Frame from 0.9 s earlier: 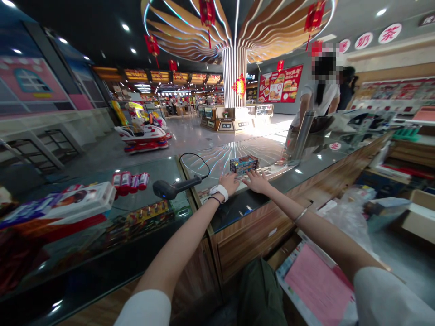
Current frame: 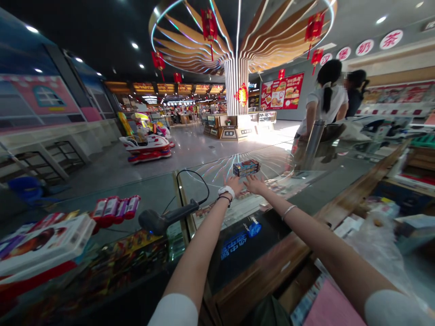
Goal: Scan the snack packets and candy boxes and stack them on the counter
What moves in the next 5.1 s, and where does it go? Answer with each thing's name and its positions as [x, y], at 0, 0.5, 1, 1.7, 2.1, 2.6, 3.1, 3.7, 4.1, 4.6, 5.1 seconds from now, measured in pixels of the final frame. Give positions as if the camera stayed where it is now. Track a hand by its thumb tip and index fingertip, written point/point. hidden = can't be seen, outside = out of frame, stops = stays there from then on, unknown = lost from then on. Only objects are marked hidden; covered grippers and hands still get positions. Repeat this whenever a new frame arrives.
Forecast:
dark red snack packet: hidden hidden hidden hidden hidden hidden hidden hidden hidden outside [63, 261]
left hand: [242, 183]/[241, 180] [243, 179]/[244, 175] [242, 183]/[240, 176] [209, 220]/[210, 199] [135, 254]/[137, 227] outside outside outside unknown
right hand: [244, 182]/[246, 176] [245, 177]/[246, 172] [248, 178]/[249, 171] [217, 206]/[215, 187] [155, 246]/[148, 219] outside outside outside outside [81, 273]/[73, 265] [143, 235]/[138, 224]

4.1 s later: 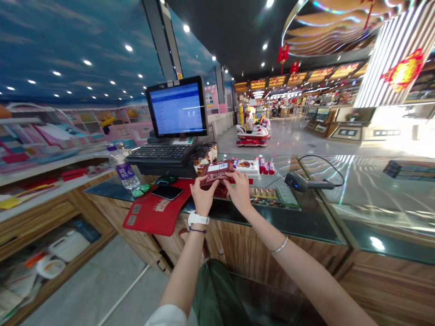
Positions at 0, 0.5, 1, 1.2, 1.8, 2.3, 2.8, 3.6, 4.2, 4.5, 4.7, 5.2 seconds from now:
dark red snack packet: [218, 171] [269, 160] [293, 157] [297, 155] [303, 161] [301, 167] [294, 163] [292, 163] stops
black handheld barcode scanner: [302, 183] [302, 183] [302, 183] [302, 183] [302, 183] [302, 183] [302, 183] [299, 180] [327, 156] [310, 168] stops
right hand: [226, 180]/[224, 176] [270, 174]/[267, 169] [292, 173]/[290, 166] [296, 163]/[296, 155] [301, 162]/[303, 158] [298, 165]/[299, 162] [312, 173]/[308, 164] [313, 188]/[300, 177] [325, 168]/[322, 158] [315, 179]/[309, 169] stops

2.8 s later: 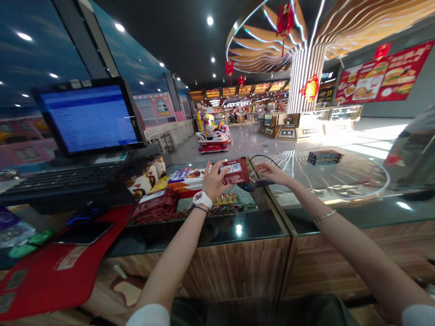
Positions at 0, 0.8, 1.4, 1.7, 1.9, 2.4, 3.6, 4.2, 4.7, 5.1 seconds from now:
dark red snack packet: [235, 171] [233, 171] [232, 170] [230, 171] [231, 172] [231, 172] [227, 168] [238, 165] [287, 173] [314, 178]
black handheld barcode scanner: [251, 185] [251, 184] [266, 159] [256, 172] [255, 172] [255, 171] [252, 182] stops
left hand: [231, 182]/[231, 171] [230, 183]/[229, 171] [230, 182]/[228, 171] [229, 182]/[228, 172] [229, 182]/[228, 173] [229, 183]/[228, 173] [228, 177]/[224, 169] [239, 176]/[234, 166] [289, 188]/[285, 173] [323, 193]/[311, 178]
right hand: [259, 175]/[254, 168] [264, 189]/[252, 181] [268, 170]/[264, 160] [262, 181]/[256, 173] [261, 181]/[256, 173] [260, 180]/[256, 172] [261, 189]/[253, 182] [265, 180]/[256, 164] [298, 185]/[287, 175] [326, 191]/[314, 181]

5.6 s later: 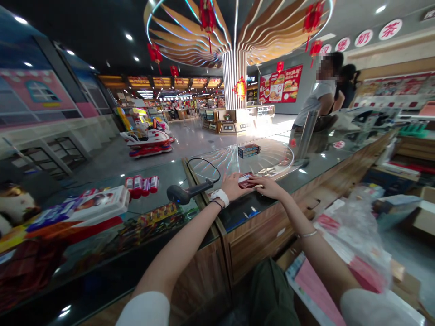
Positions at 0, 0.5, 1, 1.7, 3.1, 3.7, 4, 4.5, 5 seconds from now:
dark red snack packet: outside outside outside outside outside outside outside outside [118, 212]
left hand: [253, 189]/[244, 177] [252, 197]/[247, 186] [256, 192]/[248, 180] [239, 189]/[237, 179] outside outside outside outside [99, 236]/[86, 229]
right hand: [256, 188]/[245, 182] [254, 186]/[250, 183] [251, 187]/[252, 176] [248, 184]/[244, 176] [16, 320]/[9, 281] [33, 323]/[18, 291] [32, 322]/[17, 291] [38, 291]/[48, 250] [130, 216]/[141, 202]

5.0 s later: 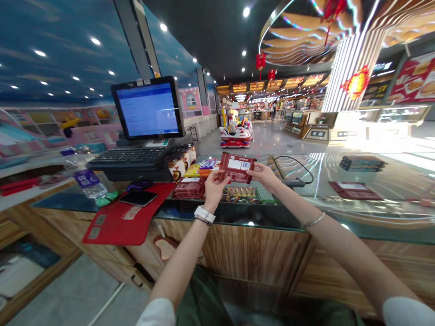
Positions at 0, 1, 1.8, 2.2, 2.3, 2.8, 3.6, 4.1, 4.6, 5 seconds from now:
dark red snack packet: [237, 168] [259, 162] [251, 162] stops
black handheld barcode scanner: [285, 183] [285, 183] [285, 183] [274, 180] [274, 179] [274, 175] [274, 168] [274, 168] [275, 163] [273, 169]
left hand: [230, 176]/[224, 170] [254, 176]/[256, 158] [247, 173]/[248, 162] [248, 173]/[248, 163] [248, 173]/[248, 163] [247, 170]/[245, 160] [247, 175]/[247, 165] [247, 174]/[248, 165] [247, 173]/[247, 164] [246, 171]/[245, 161]
right hand: [247, 172]/[250, 167] [264, 163]/[266, 159] [278, 180]/[275, 157] [278, 191]/[270, 172] [278, 191]/[270, 176] [280, 184]/[274, 177] [277, 176]/[275, 167] [276, 176]/[275, 166] [279, 174]/[276, 160] [279, 179]/[272, 165]

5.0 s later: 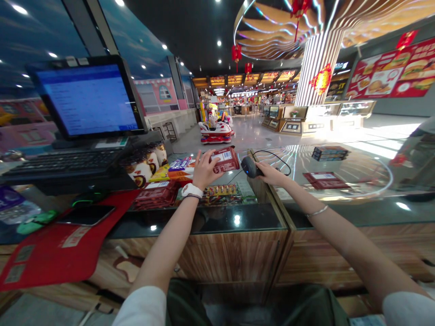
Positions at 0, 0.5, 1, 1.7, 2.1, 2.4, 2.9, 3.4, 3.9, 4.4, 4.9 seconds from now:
dark red snack packet: [225, 160] [227, 161] [247, 163] [310, 168] [329, 168] [330, 170] [324, 173] [324, 173] [325, 174] [317, 172] [313, 174]
left hand: [222, 171]/[221, 161] [225, 173]/[223, 162] [246, 175]/[243, 162] [315, 180]/[308, 166] [340, 180]/[327, 166] [338, 180]/[326, 168] [331, 181]/[318, 169] [329, 182]/[316, 169] [335, 186]/[324, 168] [333, 190]/[323, 175] [302, 182]/[301, 165]
right hand: [257, 177]/[250, 163] [256, 182]/[246, 167] [255, 176]/[253, 154] [320, 179]/[314, 163] [341, 178]/[334, 166] [339, 180]/[332, 169] [339, 180]/[329, 169] [341, 182]/[331, 169] [341, 184]/[330, 171] [332, 188]/[325, 172] [316, 186]/[311, 167]

